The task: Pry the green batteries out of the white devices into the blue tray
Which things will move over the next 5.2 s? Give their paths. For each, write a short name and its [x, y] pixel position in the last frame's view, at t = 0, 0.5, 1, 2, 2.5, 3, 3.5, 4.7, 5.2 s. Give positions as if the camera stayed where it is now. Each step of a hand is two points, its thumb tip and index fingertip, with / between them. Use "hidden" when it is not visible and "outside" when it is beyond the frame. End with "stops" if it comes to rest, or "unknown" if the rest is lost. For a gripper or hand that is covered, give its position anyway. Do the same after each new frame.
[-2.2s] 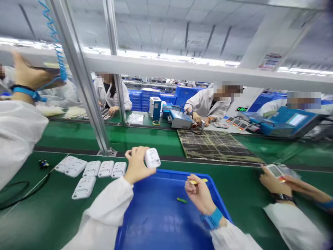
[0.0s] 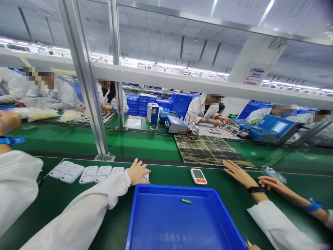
white plastic device: [144, 176] [136, 174] [131, 170] [134, 171] stops
white plastic device: [198, 176] [198, 176] [198, 176] [185, 176] [171, 232] [162, 232] [160, 230] [155, 226] [148, 209]
yellow pry tool: [249, 244] [243, 249] outside [211, 178] [197, 235] [194, 238] [191, 234] [191, 228] [198, 223]
green battery: hidden hidden hidden [186, 180] [174, 244] [167, 243] [165, 239] outside outside
green battery: hidden hidden hidden [187, 184] outside outside [165, 249] [160, 244] outside
left hand: [150, 183]/[152, 172] [136, 181]/[142, 170] [132, 174]/[137, 165] [162, 230]/[140, 192] outside/[162, 205] [160, 249]/[160, 210] [157, 246]/[158, 209] [155, 242]/[152, 205] [140, 219]/[154, 192]

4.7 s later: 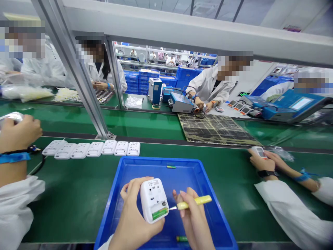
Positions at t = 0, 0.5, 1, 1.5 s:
white plastic device: [154, 200] [148, 185] [151, 149] [146, 151]
yellow pry tool: [191, 203] [199, 198] [223, 205] [216, 203]
green battery: [160, 213] [174, 233] stops
left hand: [154, 213]/[151, 182] [140, 194]/[154, 170] [153, 157]/[152, 142] [146, 153]/[146, 142]
right hand: [182, 191]/[188, 207] [191, 186]/[194, 195] [211, 190]/[218, 204] [204, 190]/[210, 203]

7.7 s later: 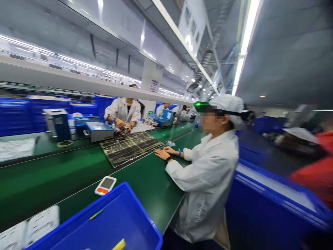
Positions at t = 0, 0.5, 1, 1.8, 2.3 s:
yellow pry tool: hidden hidden [123, 237] [124, 248] [129, 233]

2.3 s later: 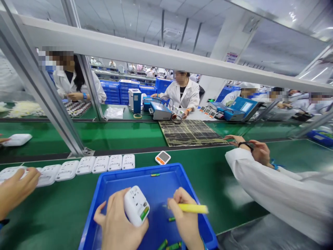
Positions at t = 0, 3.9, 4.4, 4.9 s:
white plastic device: [137, 206] [71, 187] stops
white plastic device: [163, 158] [147, 209] [151, 215] [146, 215]
yellow pry tool: [189, 208] [173, 214] [189, 209] [176, 213]
green battery: hidden [148, 213] [156, 222] [152, 221]
green battery: hidden [150, 219] [158, 228] [153, 228]
right hand: [170, 196]/[177, 207] [163, 212]/[158, 205] [172, 199]/[172, 211] [157, 205]/[166, 220]

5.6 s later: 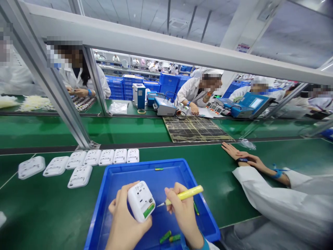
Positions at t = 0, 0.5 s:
yellow pry tool: [182, 196] [177, 191]
green battery: [149, 210] [158, 208]
left hand: [143, 212]/[137, 187] [151, 210]/[143, 185]
right hand: [166, 187]/[173, 200] [168, 184]/[175, 194]

